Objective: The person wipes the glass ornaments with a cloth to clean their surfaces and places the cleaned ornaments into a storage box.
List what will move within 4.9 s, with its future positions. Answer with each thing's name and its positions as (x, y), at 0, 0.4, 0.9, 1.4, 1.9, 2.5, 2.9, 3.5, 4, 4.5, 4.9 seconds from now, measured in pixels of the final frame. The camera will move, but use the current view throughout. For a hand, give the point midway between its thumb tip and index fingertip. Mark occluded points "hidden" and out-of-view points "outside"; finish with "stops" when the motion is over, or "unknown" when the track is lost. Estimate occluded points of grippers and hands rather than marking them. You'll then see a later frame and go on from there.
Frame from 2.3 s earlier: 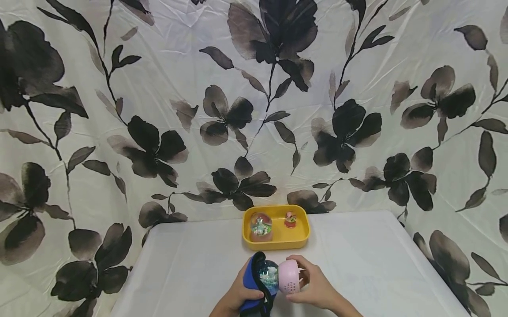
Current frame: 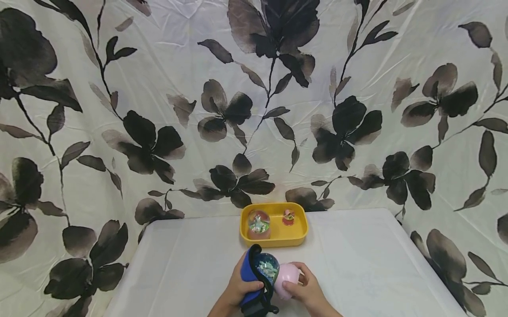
blue and black cleaning cloth: (254, 281) (256, 283) (257, 282) (256, 277) (259, 277) (263, 277) (262, 279) (264, 283) (261, 287) (255, 285) (257, 285)
glass snow globe with light pink base: (278, 275) (279, 276) (278, 275) (287, 272) (292, 272) (287, 271) (286, 278) (286, 278) (286, 285) (279, 282) (281, 281)
left hand: (254, 259) (256, 261) (257, 260) (253, 254) (253, 251) (261, 254) (261, 259) (266, 270) (265, 274) (256, 268) (260, 271)
right hand: (277, 269) (275, 275) (267, 272) (278, 268) (287, 262) (284, 261) (276, 272) (278, 275) (279, 283) (272, 279) (274, 274)

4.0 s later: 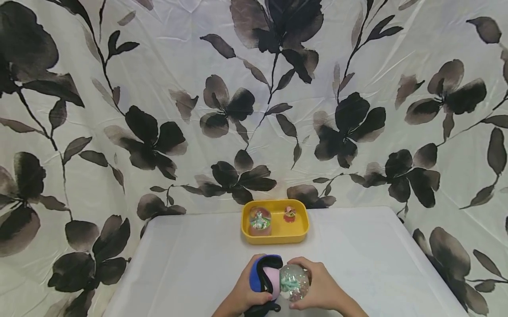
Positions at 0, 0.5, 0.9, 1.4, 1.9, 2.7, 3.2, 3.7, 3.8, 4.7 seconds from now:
blue and black cleaning cloth: (262, 284) (255, 281) (258, 281) (254, 281) (260, 278) (261, 273) stops
glass snow globe with light pink base: (287, 282) (280, 279) (282, 277) (280, 281) (285, 276) (284, 271) (282, 265) stops
left hand: (266, 270) (257, 265) (261, 267) (258, 267) (264, 263) (265, 263) (263, 255) (265, 259) stops
right hand: (279, 279) (273, 276) (275, 270) (273, 281) (276, 276) (278, 267) (275, 268) (278, 264) (278, 261) (278, 258)

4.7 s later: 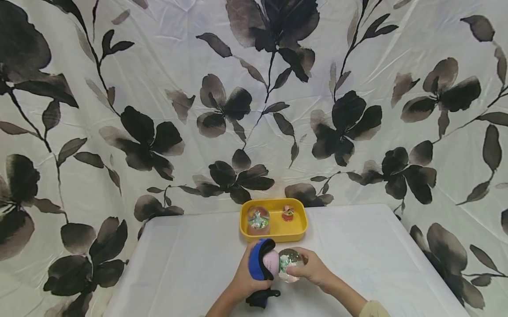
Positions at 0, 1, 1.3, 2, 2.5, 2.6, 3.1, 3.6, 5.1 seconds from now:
blue and black cleaning cloth: (259, 269) (255, 278) (255, 278) (254, 276) (254, 276) (254, 276) (253, 277) (258, 276) (250, 280)
glass snow globe with light pink base: (284, 264) (280, 271) (282, 269) (278, 268) (279, 267) (276, 266) (277, 267) (276, 263) (296, 239)
left hand: (262, 258) (257, 258) (259, 256) (256, 255) (257, 256) (255, 256) (253, 256) (257, 254) (244, 261)
right hand: (277, 257) (272, 276) (274, 273) (273, 264) (270, 257) (267, 263) (271, 258) (269, 273) (287, 233)

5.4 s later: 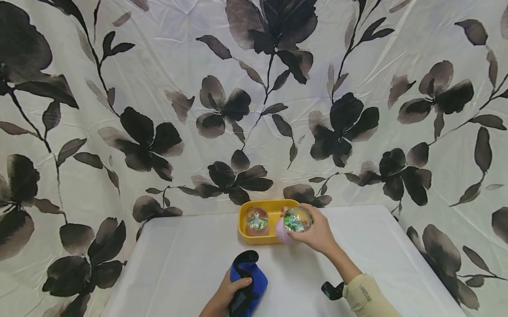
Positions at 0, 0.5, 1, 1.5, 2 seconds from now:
glass snow globe with light pink base: (294, 224) (290, 210) (286, 211) (283, 216) (283, 219)
right hand: (285, 218) (281, 202) (276, 202) (273, 208) (272, 212)

